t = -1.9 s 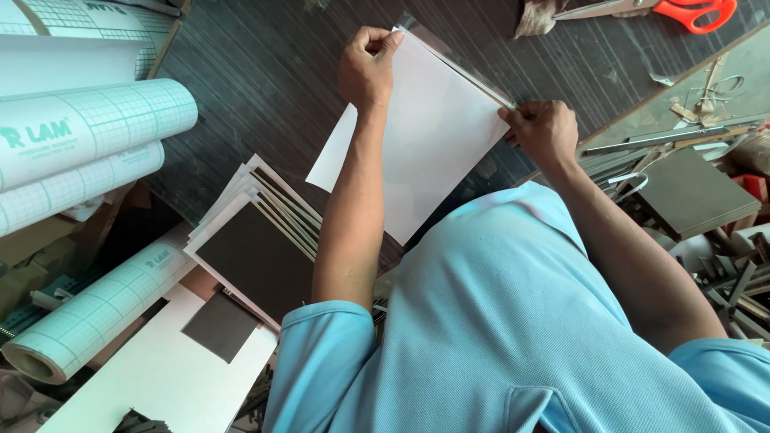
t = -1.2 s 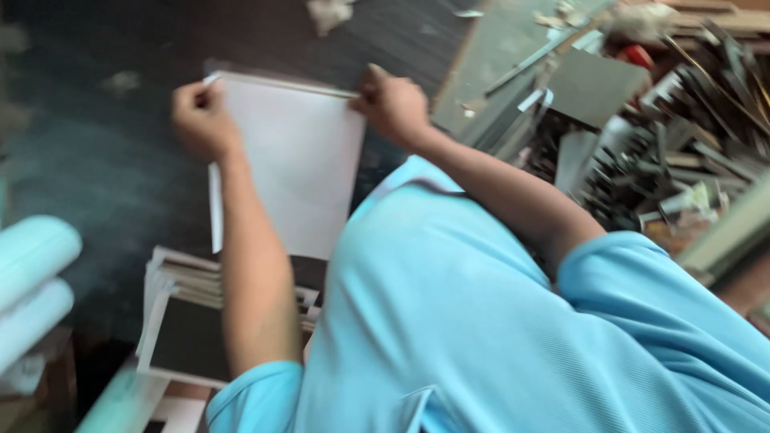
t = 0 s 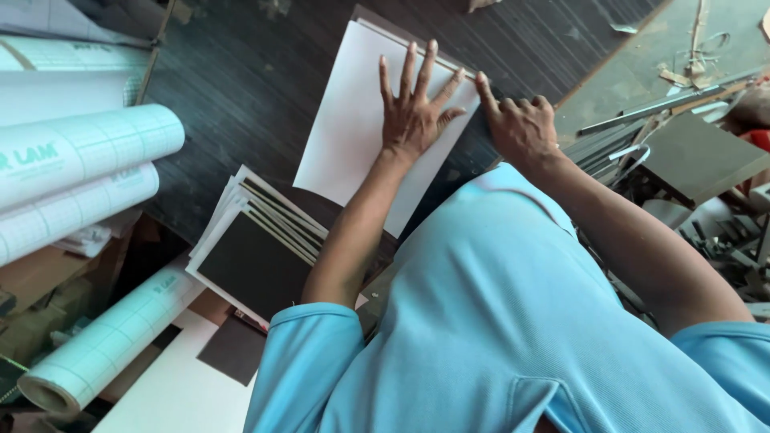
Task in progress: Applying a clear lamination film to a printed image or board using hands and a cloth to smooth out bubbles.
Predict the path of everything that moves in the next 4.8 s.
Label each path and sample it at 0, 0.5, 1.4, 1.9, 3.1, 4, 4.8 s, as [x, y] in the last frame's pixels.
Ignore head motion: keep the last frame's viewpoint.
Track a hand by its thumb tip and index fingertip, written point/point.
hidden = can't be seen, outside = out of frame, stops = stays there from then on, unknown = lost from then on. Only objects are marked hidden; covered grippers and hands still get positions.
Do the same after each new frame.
white-backed lamination film sheet: [379, 126] [387, 124] [375, 139] [380, 141] [539, 87] hidden hidden
black-backed picture board: [403, 41] [403, 41] [403, 41] [399, 52] outside hidden hidden
black-backed board with colourful print: [253, 265] [253, 265] [253, 265] [253, 265] [253, 265] [253, 265] [269, 301]
checked cloth rag: outside outside outside outside outside outside [404, 59]
left hand: [464, 110]/[462, 69] [368, 46]/[357, 15] [309, 173]/[295, 174] [322, 187]/[317, 193] [469, 128]/[520, 87] [351, 226]/[336, 217] [246, 352]/[236, 363]
right hand: [497, 117]/[482, 74] [492, 114]/[479, 70] [440, 148]/[433, 116] [436, 174]/[415, 133] outside outside [396, 80]/[370, 29]

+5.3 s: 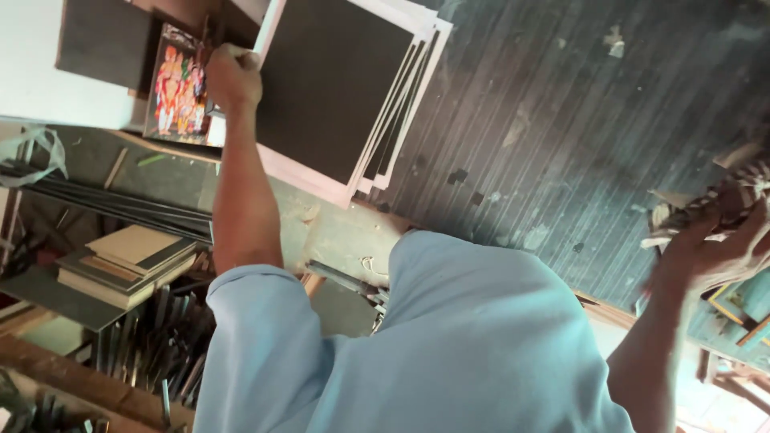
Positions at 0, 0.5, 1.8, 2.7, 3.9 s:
grid-backed lamination film sheet: [301, 178] [274, 20] [578, 169] [581, 173] [575, 156]
black-backed board with colourful print: [327, 84] [285, 18] hidden hidden hidden
checked cloth rag: [710, 207] [567, 233] [517, 177] [556, 166] [626, 232]
left hand: [251, 54]/[247, 53] [264, 49]/[251, 53] [502, 164]/[478, 126] [503, 169]/[481, 162] [519, 154]/[499, 150]
right hand: [713, 202]/[757, 196] [612, 229]/[604, 216] [541, 209]/[559, 169] [564, 171]/[573, 160] [674, 241]/[698, 232]

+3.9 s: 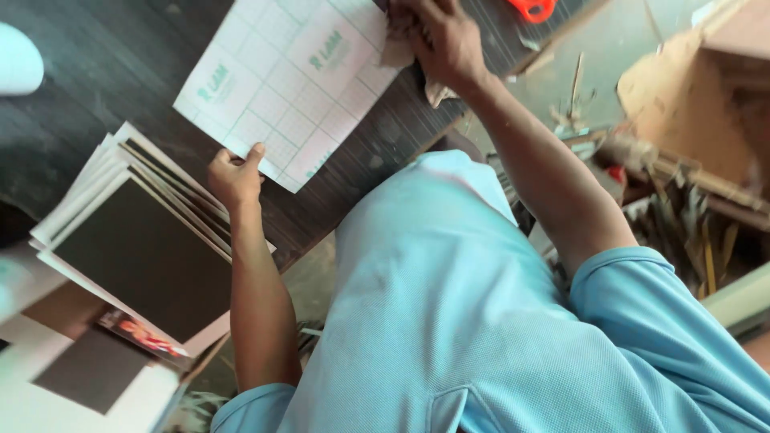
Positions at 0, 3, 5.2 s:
grid-backed lamination film sheet: [289, 78] [318, 113] [228, 188]
left hand: [262, 142]/[251, 160] [242, 133]/[228, 139] [185, 279]/[176, 276]

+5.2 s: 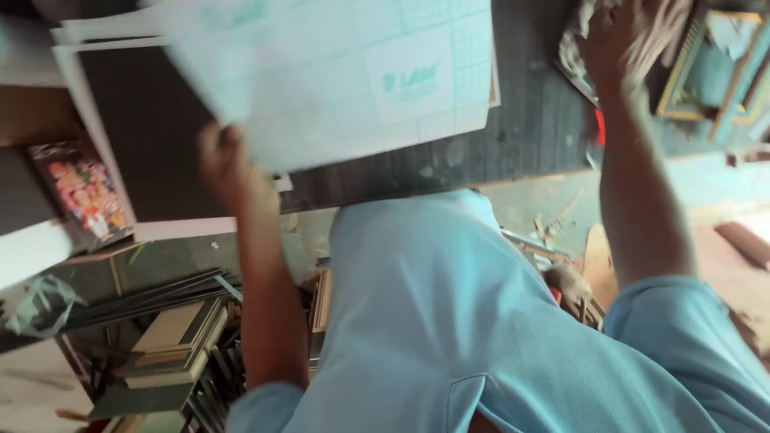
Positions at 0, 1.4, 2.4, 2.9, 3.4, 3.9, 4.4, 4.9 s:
grid-backed lamination film sheet: [337, 72] [386, 26] [365, 17] [364, 21] [366, 27] [374, 25] [379, 15] [378, 17]
orange-handled scissors: [598, 118] [526, 110] [565, 110] [568, 105] [569, 114] [566, 116] [573, 116] [567, 119]
left hand: [239, 129]/[229, 122] [291, 24]/[287, 20] [455, 40]/outside [461, 69]/outside [467, 79]/outside [473, 83]/outside [476, 88]/[469, 74] [473, 87]/[468, 82]

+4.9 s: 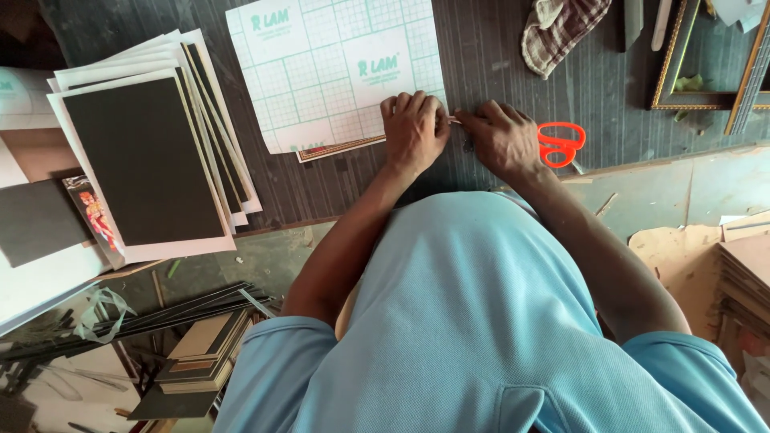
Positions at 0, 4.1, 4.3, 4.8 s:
grid-backed lamination film sheet: [337, 72] [305, 79] [314, 69] [338, 52]
orange-handled scissors: [541, 138] [570, 67] stops
left hand: [444, 118]/[436, 114] outside [395, 42]/[403, 23] [407, 5]/outside
right hand: [471, 125]/[457, 114] [418, 106]/[411, 54] [421, 100]/[413, 44] [447, 120]/[449, 81]

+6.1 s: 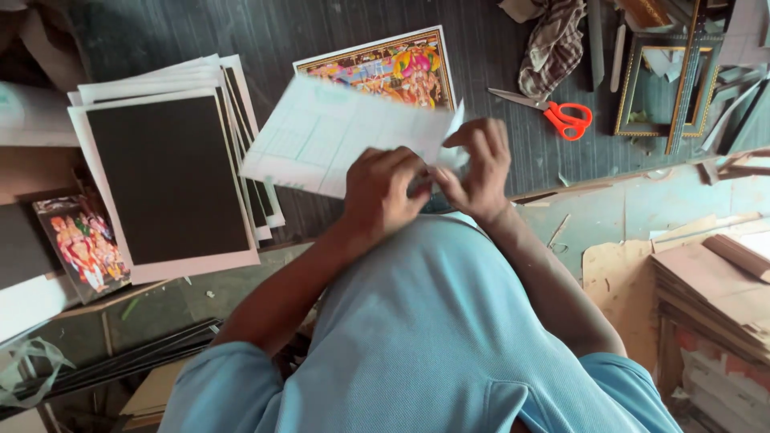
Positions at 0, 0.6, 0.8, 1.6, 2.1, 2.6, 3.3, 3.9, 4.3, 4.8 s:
grid-backed lamination film sheet: [349, 138] [366, 133] [373, 121] [377, 90] [376, 90] [375, 90] [376, 85] [359, 66] [365, 82] [374, 79]
left hand: [428, 187]/[422, 173] [427, 55]/[420, 44] [420, 48]/[422, 39] [408, 3]/[398, 3] [405, 4]/[394, 3] [407, 2]/outside [409, 1]/outside [448, 142]/[467, 87] [436, 105]/[453, 46] [431, 7]/outside
right hand: [431, 156]/[449, 145] [454, 154]/[458, 165] [449, 155]/[452, 166] [461, 114]/[462, 124] [460, 114]/[464, 126] [461, 114]/[464, 125] [459, 106]/[467, 129] [464, 97]/[468, 116] [460, 102]/[476, 87] [439, 116]/[462, 74]

